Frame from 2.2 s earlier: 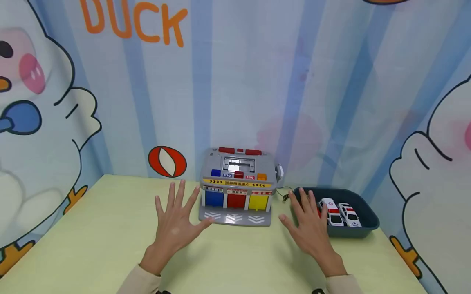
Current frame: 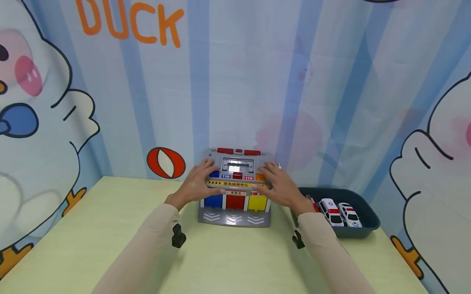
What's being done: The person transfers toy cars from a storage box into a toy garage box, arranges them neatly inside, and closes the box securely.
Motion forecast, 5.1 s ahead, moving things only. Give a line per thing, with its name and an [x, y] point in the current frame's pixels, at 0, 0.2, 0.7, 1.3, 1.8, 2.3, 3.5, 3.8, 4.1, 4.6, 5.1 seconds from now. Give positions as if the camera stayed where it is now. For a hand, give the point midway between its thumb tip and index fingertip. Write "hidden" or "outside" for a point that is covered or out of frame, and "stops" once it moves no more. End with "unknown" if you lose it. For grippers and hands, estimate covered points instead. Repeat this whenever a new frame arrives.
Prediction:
left hand: [223, 176] [224, 177] [225, 174] [221, 164] [220, 165] [220, 165] [223, 168] stops
right hand: [254, 175] [253, 176] [253, 177] [253, 177] [253, 177] [253, 178] [253, 177] [254, 176] [258, 176] [277, 176] [298, 182]

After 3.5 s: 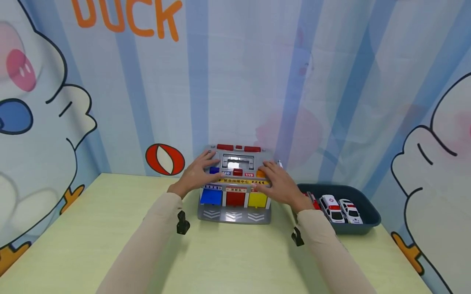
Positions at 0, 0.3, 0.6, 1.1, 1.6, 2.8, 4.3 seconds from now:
right hand: [253, 174] [255, 173] [259, 173] [278, 173] [299, 178] [327, 189] [333, 202]

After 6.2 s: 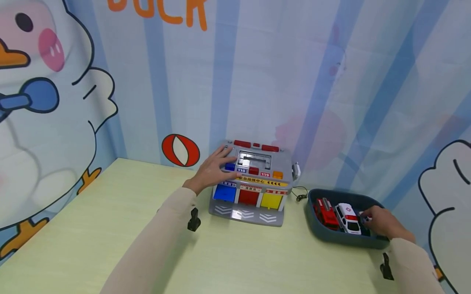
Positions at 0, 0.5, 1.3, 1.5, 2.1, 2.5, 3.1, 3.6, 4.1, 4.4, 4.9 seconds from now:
white toy police car: [366, 218] [368, 216] [361, 206] [357, 204] [335, 204] [319, 207] [292, 214] [268, 213] [252, 214] [244, 213] [234, 210]
right hand: [351, 214] [354, 211] [347, 204] [342, 202] [324, 203] [310, 208] [285, 215] [264, 216] [248, 217] [241, 215] [232, 213]

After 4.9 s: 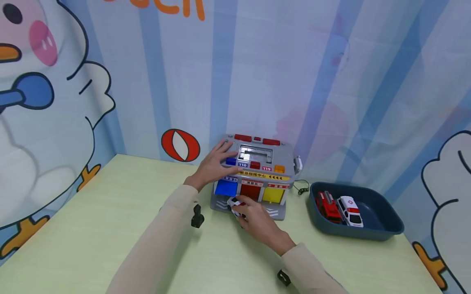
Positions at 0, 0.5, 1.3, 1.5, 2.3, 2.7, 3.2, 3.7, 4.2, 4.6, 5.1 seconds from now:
white toy police car: [235, 206] [228, 204] [226, 210] [225, 210] [223, 206] [223, 204] [223, 202] [223, 200] [224, 199] [224, 198] hidden
right hand: [233, 208] [227, 205] [224, 206] [222, 206] [222, 201] [224, 198] [223, 204] [222, 209] [221, 212] [221, 208] [220, 203]

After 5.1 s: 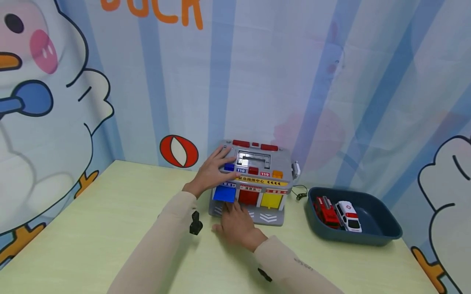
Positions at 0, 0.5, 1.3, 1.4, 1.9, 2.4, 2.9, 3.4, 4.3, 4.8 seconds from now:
right hand: [218, 208] [217, 206] [216, 206] [216, 206] [224, 213] [230, 209] [219, 212] [215, 215] [215, 212] unknown

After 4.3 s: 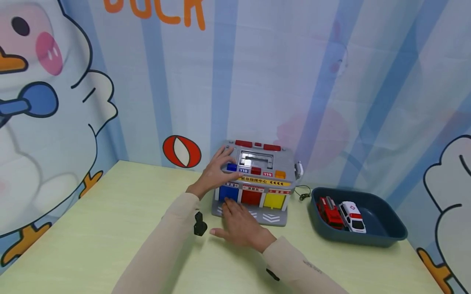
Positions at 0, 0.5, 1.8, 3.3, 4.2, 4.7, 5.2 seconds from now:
left hand: [239, 169] [240, 169] [239, 169] [240, 169] [240, 168] [242, 161] [250, 157]

